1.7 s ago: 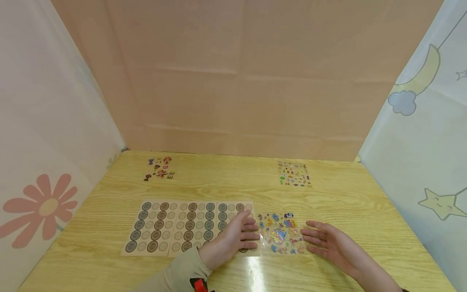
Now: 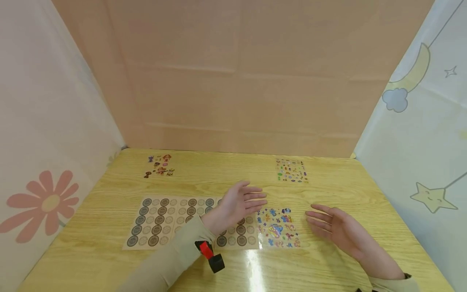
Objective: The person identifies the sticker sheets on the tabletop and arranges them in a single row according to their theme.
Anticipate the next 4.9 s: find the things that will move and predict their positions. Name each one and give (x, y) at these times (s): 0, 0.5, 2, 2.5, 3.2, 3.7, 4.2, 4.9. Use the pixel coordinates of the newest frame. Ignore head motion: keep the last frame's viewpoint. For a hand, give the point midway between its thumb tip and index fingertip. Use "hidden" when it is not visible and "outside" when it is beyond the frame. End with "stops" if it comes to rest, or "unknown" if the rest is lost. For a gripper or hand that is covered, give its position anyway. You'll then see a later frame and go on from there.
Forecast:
clear sheet of tiny colorful stickers: (291, 170) (291, 170) (291, 170) (291, 170) (297, 174) (303, 176) (312, 187) (322, 220)
left hand: (261, 186) (271, 172) (267, 160) (272, 160) (278, 165) (286, 174) (299, 190) (309, 219)
right hand: (326, 209) (339, 190) (327, 165) (323, 165) (315, 173) (316, 176) (333, 187) (347, 219)

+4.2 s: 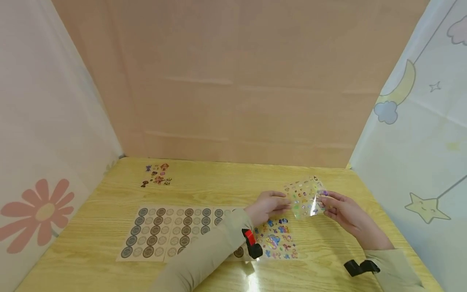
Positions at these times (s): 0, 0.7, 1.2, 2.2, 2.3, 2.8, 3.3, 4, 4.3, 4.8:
clear sheet of tiny colorful stickers: (306, 198) (317, 230) (315, 239) (313, 237) (312, 237) (310, 237) (309, 238) stops
left hand: (294, 201) (304, 229) (302, 236) (302, 237) (302, 237) (302, 238) (300, 237) (301, 236) (301, 236) (288, 222)
right hand: (327, 197) (341, 230) (343, 236) (347, 234) (347, 234) (349, 234) (347, 233) (349, 236) (345, 229) (314, 205)

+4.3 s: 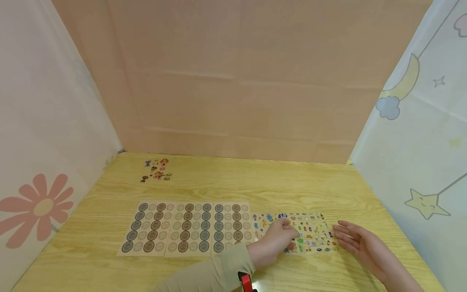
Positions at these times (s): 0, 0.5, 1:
left hand: (301, 231) (289, 217) (233, 178)
right hand: (345, 224) (314, 201) (259, 173)

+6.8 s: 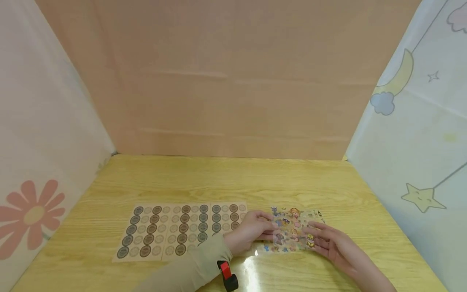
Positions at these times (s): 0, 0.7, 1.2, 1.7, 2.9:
clear cartoon girl dress-up sticker sheet: (294, 227) (326, 230) (343, 230) (350, 228) (351, 230)
left hand: (280, 226) (307, 218) (323, 218) (329, 213) (328, 215)
right hand: (318, 229) (358, 228) (379, 232) (389, 229) (391, 234)

